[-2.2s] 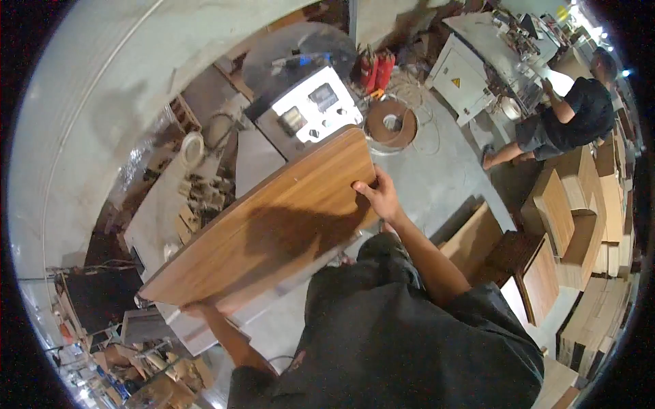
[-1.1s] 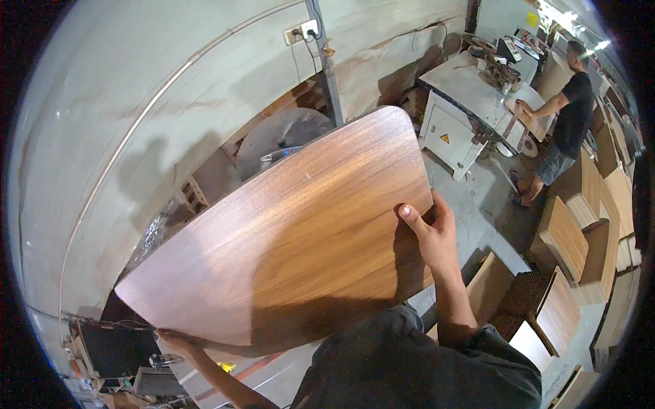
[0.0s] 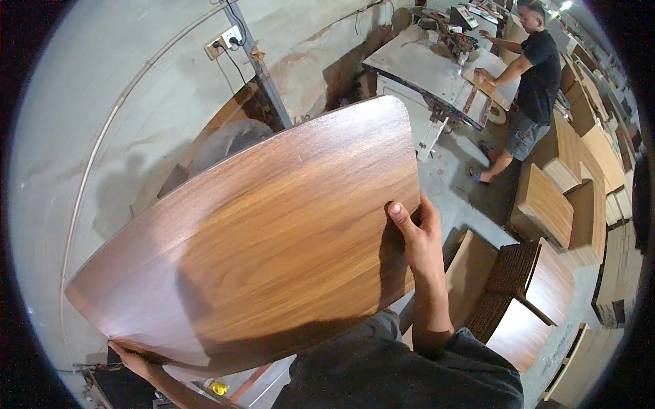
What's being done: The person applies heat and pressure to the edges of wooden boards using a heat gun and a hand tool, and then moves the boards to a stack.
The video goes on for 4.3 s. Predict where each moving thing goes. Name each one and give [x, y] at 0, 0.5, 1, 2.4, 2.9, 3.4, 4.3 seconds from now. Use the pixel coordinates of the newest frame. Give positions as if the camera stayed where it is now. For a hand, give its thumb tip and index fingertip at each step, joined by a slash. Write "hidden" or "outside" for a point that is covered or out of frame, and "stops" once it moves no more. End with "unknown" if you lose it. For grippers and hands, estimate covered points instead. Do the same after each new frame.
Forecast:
wood-grain board with rounded corners: [271, 245] [295, 230] [311, 224] [268, 363] [249, 354] [257, 345] [260, 357]
left hand: [111, 341]/[119, 334] [107, 336]/[115, 330] [104, 336]/[111, 332] [206, 406]/[212, 402] [198, 384]/[195, 389] [234, 375]/[219, 365] [227, 393]/[229, 390]
right hand: [390, 200]/[393, 195] [411, 187]/[411, 187] [421, 177]/[420, 175] [332, 290]/[333, 281] [294, 307]/[288, 304] [290, 316]/[282, 304] [239, 197]/[253, 186]

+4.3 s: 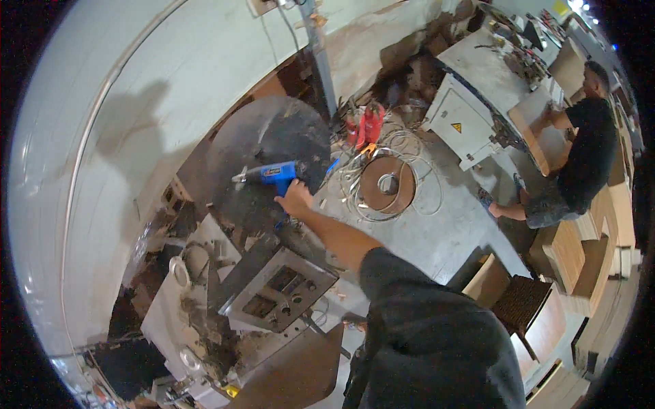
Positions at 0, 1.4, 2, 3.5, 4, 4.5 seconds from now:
wood-grain board with rounded corners: [287, 376] [263, 399] stops
blue heat gun: [274, 174] outside outside outside outside outside
left hand: outside/[254, 408] [265, 398]/[255, 404] [270, 400]/[258, 406] stops
right hand: [277, 198]/[295, 185] [403, 387]/[413, 371] [394, 403]/[406, 397] [386, 403]/[389, 401] outside [411, 400]/[422, 398]

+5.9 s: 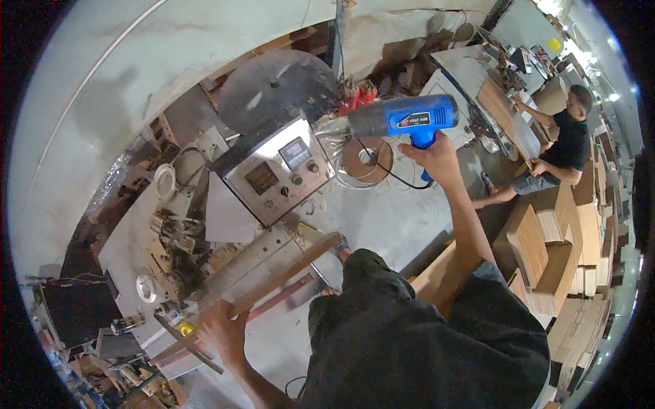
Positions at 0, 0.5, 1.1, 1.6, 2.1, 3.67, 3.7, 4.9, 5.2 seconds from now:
wood-grain board with rounded corners: [256, 293] [256, 282] [244, 295] [245, 298] [241, 295] [258, 300] [259, 300] [252, 309] [258, 303]
blue heat gun: [404, 117] [323, 107] [283, 99] stops
long flat dark metal file: [189, 345] [189, 345] [189, 345] [189, 345] [182, 339] [294, 254] [296, 247] [255, 277] [260, 278]
left hand: [246, 307]/[228, 312] [234, 312]/[224, 317] [235, 314]/[228, 310] [178, 372]/[178, 372] [197, 347]/[194, 348] [308, 303]/[308, 315] [316, 297]/[315, 309] [287, 312]/[291, 323] [289, 316]/[289, 325]
right hand: [403, 149]/[416, 144] [319, 121]/[323, 128] [310, 102]/[310, 103] [350, 232]/[339, 222] [334, 238]/[329, 227] [320, 264]/[310, 255] stops

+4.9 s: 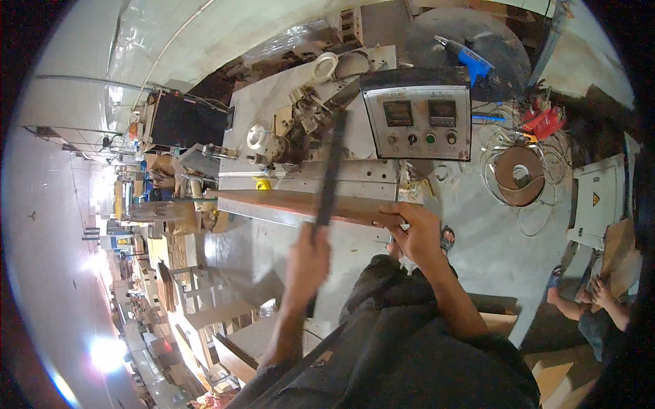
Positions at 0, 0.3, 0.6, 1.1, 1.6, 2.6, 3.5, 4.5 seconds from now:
wood-grain board with rounded corners: [305, 204] [313, 204] [311, 208] [314, 204] [324, 205] [302, 200] [333, 203] [314, 196]
long flat dark metal file: [329, 184] [333, 188] [296, 189] [265, 197] [312, 195] [352, 188] hidden [251, 197]
left hand: [327, 230]/[322, 239] [326, 233]/[321, 239] [301, 229]/[302, 238] [276, 223]/[278, 231] [316, 238]/[315, 242] [339, 238]/[330, 238] [264, 201]/[260, 198] [211, 175]/[220, 175]
right hand: [388, 224]/[386, 208] [389, 223]/[387, 209] [389, 227]/[384, 210] [390, 225]/[385, 210] [391, 225]/[387, 211] [390, 219]/[391, 209] [409, 232]/[428, 206] [373, 199]/[433, 197]

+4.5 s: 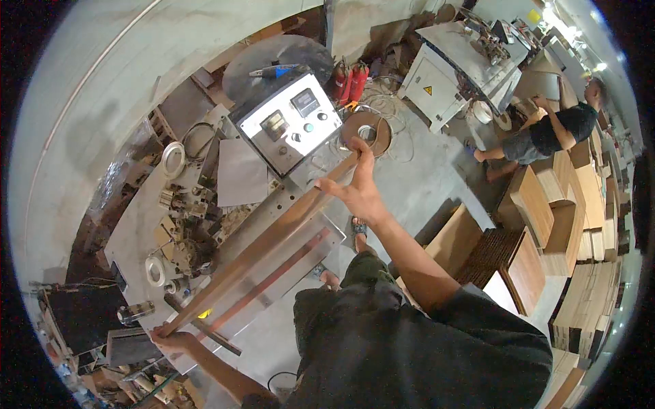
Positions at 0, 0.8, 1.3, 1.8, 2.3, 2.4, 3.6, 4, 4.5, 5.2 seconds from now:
wood-grain board with rounded corners: [264, 245] [273, 216] [309, 185] [351, 146] [339, 182] [327, 202] outside outside outside outside
left hand: [149, 334]/[157, 328] [142, 308]/[139, 303] [129, 277]/[132, 272] [131, 249]/[135, 246] [189, 347]/[186, 338] [208, 361]/[207, 349] outside outside outside outside
right hand: [319, 182]/[354, 141] [358, 146]/[374, 139] [419, 115]/[434, 122] [454, 86]/[460, 94] [422, 92]/[422, 84] [415, 94]/[415, 84] [198, 395]/[178, 373] outside outside outside

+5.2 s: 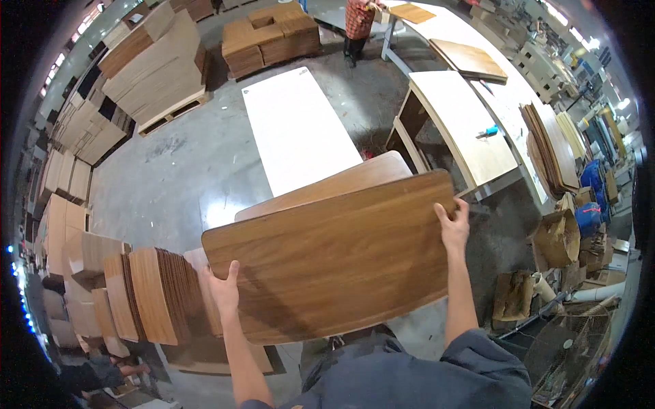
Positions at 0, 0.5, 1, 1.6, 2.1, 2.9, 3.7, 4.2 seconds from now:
wood-grain board with rounded corners: [336, 261] [336, 230] [304, 242] [304, 242] hidden hidden hidden hidden
left hand: [234, 263]/[214, 260] [263, 234]/[241, 235] [277, 301]/[260, 303] outside outside outside outside outside
right hand: [438, 204]/[452, 201] [402, 171]/[415, 172] [351, 196]/[353, 183] [254, 364]/[253, 366] [246, 403]/[244, 402] [201, 408]/[202, 406] [205, 392]/[205, 388] [201, 365]/[204, 364]

